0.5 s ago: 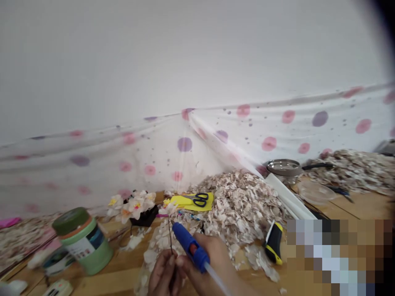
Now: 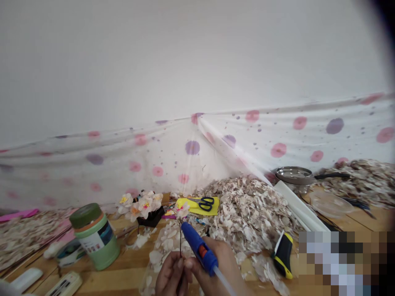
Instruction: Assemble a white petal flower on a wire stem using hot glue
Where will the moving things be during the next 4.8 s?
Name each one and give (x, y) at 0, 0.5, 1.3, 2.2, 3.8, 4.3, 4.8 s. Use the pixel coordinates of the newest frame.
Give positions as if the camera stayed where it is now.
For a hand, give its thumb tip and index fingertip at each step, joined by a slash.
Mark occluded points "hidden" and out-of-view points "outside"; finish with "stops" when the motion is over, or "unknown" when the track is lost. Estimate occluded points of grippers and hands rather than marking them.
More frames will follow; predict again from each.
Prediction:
white petal flower on a wire stem: hidden hidden (181, 214) (178, 213) hidden hidden (180, 234)

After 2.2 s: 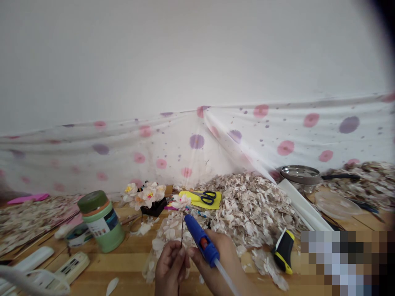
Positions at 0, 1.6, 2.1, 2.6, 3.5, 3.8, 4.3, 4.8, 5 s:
white petal flower on a wire stem: (181, 204) hidden hidden (184, 224) (177, 206) stops

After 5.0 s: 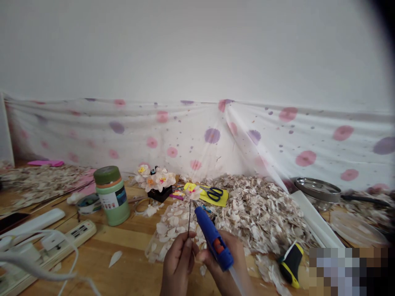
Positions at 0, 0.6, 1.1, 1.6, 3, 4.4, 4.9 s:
blue hot glue gun: (214, 238) (210, 229) (157, 284) (131, 239) hidden (130, 254) (130, 254)
white petal flower on a wire stem: (191, 195) (189, 197) (103, 184) (9, 207) (32, 217) (134, 208) (136, 208)
left hand: (193, 240)/(194, 235) (189, 238)/(191, 241) (99, 238)/(101, 236) (1, 280)/(7, 276) (5, 295)/(20, 286) (123, 264)/(122, 267) unknown
right hand: (197, 252)/(211, 259) (196, 241)/(207, 248) outside/(159, 281) (133, 249)/(138, 239) unknown

